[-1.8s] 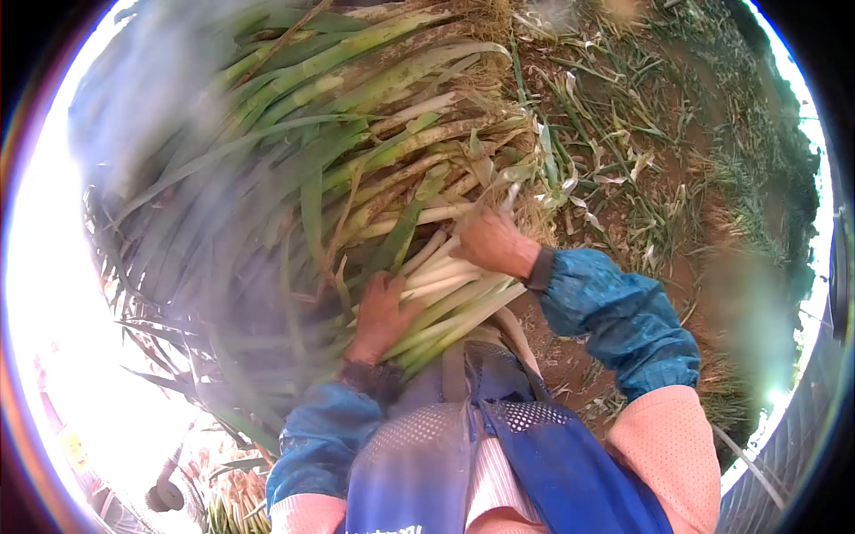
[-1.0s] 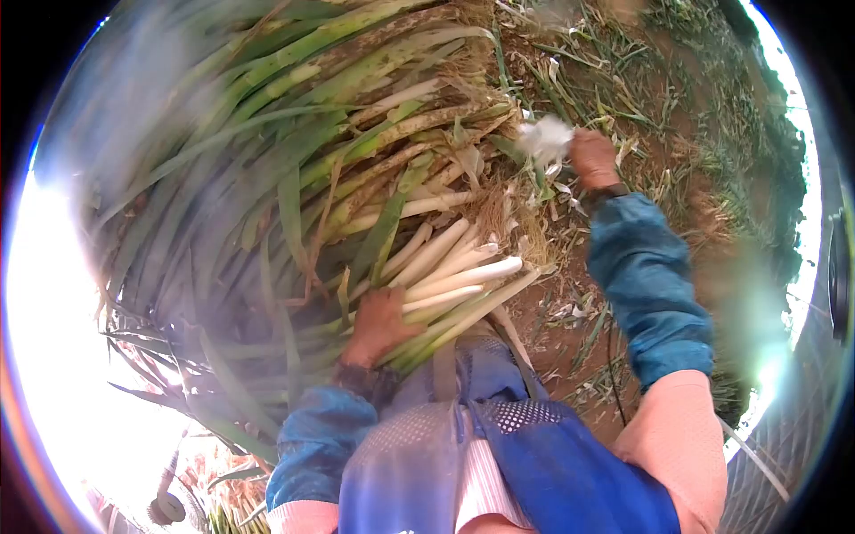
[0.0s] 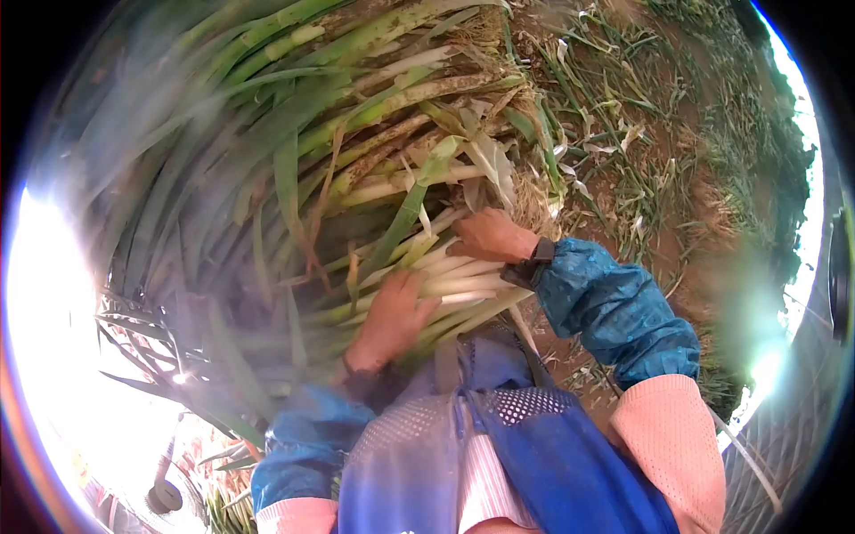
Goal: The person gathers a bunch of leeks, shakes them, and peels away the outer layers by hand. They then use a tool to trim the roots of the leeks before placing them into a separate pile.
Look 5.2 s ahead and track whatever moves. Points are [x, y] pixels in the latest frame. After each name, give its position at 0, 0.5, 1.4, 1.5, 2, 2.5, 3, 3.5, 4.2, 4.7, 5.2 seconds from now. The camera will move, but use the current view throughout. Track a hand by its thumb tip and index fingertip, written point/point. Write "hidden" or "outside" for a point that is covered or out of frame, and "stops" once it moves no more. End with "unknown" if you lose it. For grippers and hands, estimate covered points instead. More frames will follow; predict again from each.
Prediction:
bunch of peeled leeks: [417, 296] [408, 299] [373, 316] [373, 316] [384, 311] [370, 315] [373, 315] [405, 302] [407, 303] [424, 312] [429, 311]
left hand: [439, 306]/[420, 269] [457, 280]/[430, 264] [460, 292]/[443, 267] [460, 292]/[442, 266] [461, 302]/[441, 282] [464, 303]/[452, 272] [461, 311]/[444, 290] [462, 301]/[442, 284] [464, 302]/[443, 284] [442, 281]/[430, 261] [440, 282]/[420, 292]
right hand: [454, 252]/[469, 238] [482, 235]/[490, 231] [393, 278]/[367, 247] [391, 279]/[370, 250] [516, 146]/[504, 126] [358, 291]/[351, 244] [363, 279]/[359, 271] [566, 181]/[568, 154] [597, 141]/[594, 141] [460, 273]/[471, 255] [491, 232]/[512, 227]

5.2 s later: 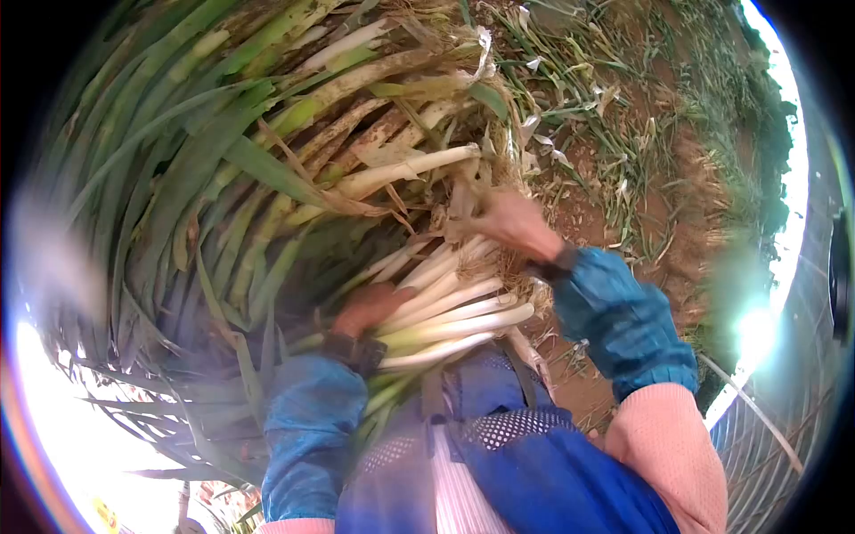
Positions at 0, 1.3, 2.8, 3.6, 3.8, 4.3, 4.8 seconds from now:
left hand: [414, 291]/[396, 302] [395, 280]/[380, 265] [409, 306]/[405, 304] [408, 311]/[408, 309] [409, 307]/[408, 306] [412, 313]/[408, 309] [412, 317]/[407, 311]
right hand: [464, 228]/[488, 218] [458, 266]/[458, 262] [649, 169]/[641, 157] [499, 171]/[499, 168] [642, 149]/[644, 146] [432, 272]/[434, 255] [438, 269]/[445, 262]

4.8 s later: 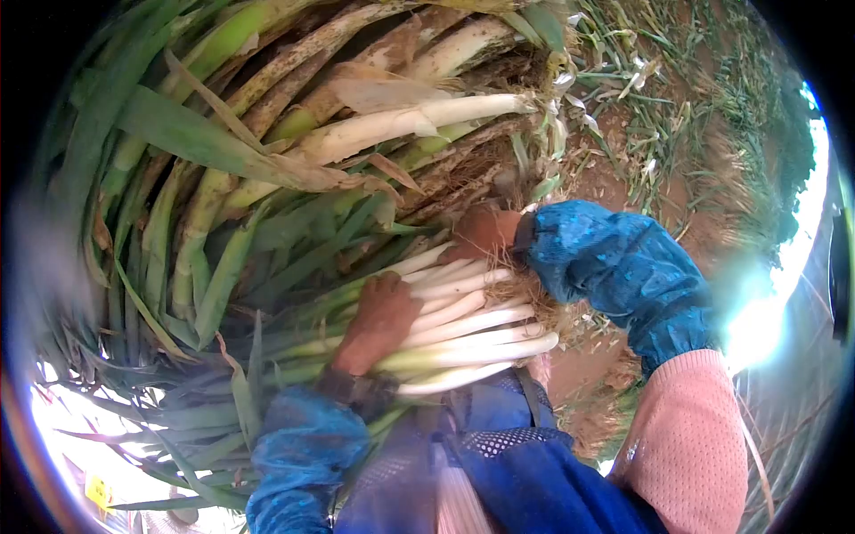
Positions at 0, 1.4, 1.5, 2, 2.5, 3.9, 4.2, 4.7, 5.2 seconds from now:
bunch of peeled leeks: [407, 327] [420, 342] [422, 343] [413, 348] [409, 345] [421, 330] [421, 328] [431, 332] [432, 338]
left hand: [413, 315]/[407, 306] [431, 307]/[416, 302] [434, 307]/[418, 301] [429, 313]/[413, 299] [427, 309]/[410, 296] [425, 308]/[418, 276] [427, 300]/[403, 252] [439, 294]/[422, 269] [438, 297]/[422, 280]
right hand: [450, 251]/[458, 241] [676, 184]/[679, 174] [627, 179]/[628, 151] [474, 253]/[453, 238] [465, 262]/[452, 251] [501, 226]/[483, 209] [492, 225]/[483, 220] [620, 187]/[617, 177] [545, 221]/[541, 207]

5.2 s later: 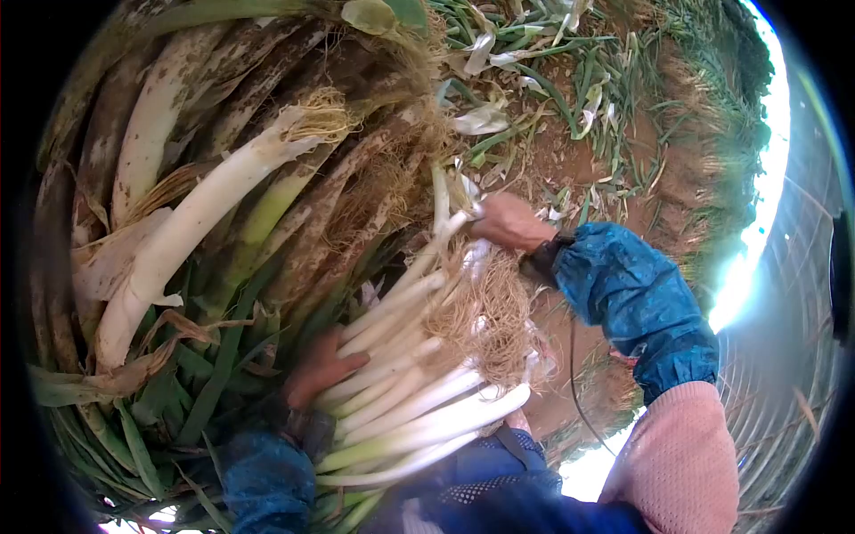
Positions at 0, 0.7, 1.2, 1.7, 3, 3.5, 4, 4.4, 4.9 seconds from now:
left hand: [368, 361]/[351, 340] [368, 359]/[349, 338] [367, 360]/[350, 339] [372, 363]/[355, 346] [366, 347]/[351, 326] [362, 347]/[344, 325] [376, 375]/[352, 359] [377, 378]/[356, 348] [376, 369]/[358, 339]
right hand: [477, 231]/[470, 213] [491, 168]/[497, 168] [475, 219]/[470, 204] [617, 108]/[628, 100] [602, 175]/[602, 161] [486, 219]/[490, 203] [416, 268]/[401, 237] [370, 335]/[370, 329] [600, 142]/[600, 130]

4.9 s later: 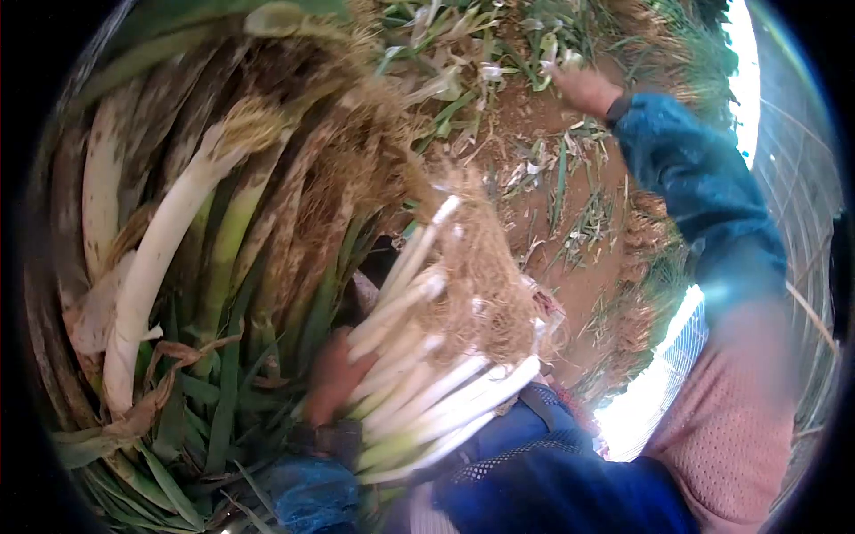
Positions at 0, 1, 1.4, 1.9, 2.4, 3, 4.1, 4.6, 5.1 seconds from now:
bunch of peeled leeks: [390, 394] [391, 405] [396, 408] [416, 384] [394, 342] [409, 309] [415, 340] [473, 396] [496, 385]
left hand: [375, 356]/[353, 331] [374, 364]/[360, 339] [381, 362]/[364, 335] [392, 361]/[370, 336] [362, 398]/[340, 358] [428, 419]/[444, 404] [502, 339]/[505, 320] [448, 429]/[438, 419] [489, 389]/[475, 384]
right hand: [560, 88]/[559, 77] [439, 179]/[442, 179] [574, 80]/[575, 78] [348, 324]/[352, 314] [352, 347]/[370, 350] [358, 334]/[376, 325] [459, 456]/[443, 432] [495, 496]/[472, 482] [477, 474]/[468, 460]

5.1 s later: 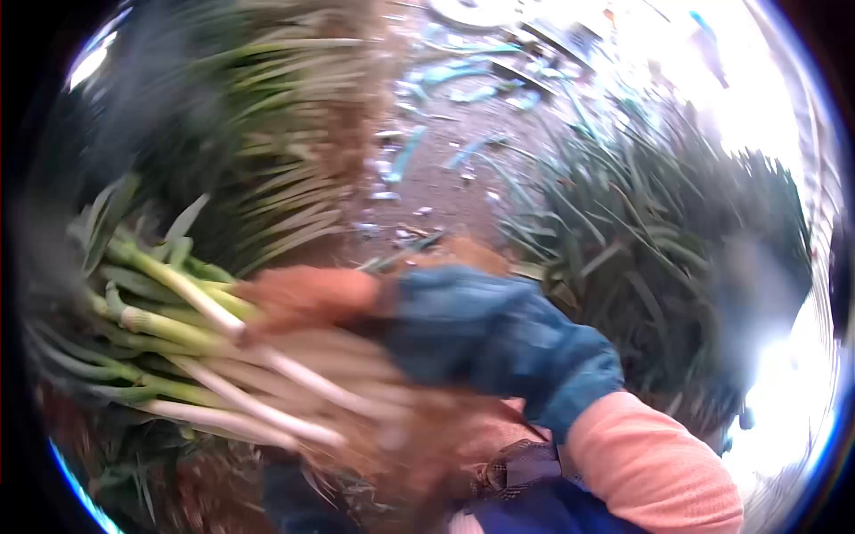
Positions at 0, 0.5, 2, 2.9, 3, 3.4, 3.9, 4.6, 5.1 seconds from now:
bunch of peeled leeks: [220, 347] [234, 249] [234, 249] [234, 249] [234, 249] [236, 253] [259, 275] [258, 261] [239, 253]
left hand: [251, 355]/[276, 342] [339, 401]/[358, 402] [432, 438]/[425, 428] [312, 298]/[321, 298] [285, 294]/[285, 295] [240, 256]/[251, 266] [332, 288]/[333, 293] [314, 260]/[316, 270] [334, 294]/[332, 302]
right hand: [244, 346]/[241, 300] [582, 384]/[583, 378] [613, 211]/[606, 202] [356, 120]/[345, 119] [336, 152]/[324, 152] [292, 238]/[289, 222] [295, 263]/[293, 246] [319, 255]/[309, 243] [304, 181]/[294, 170]

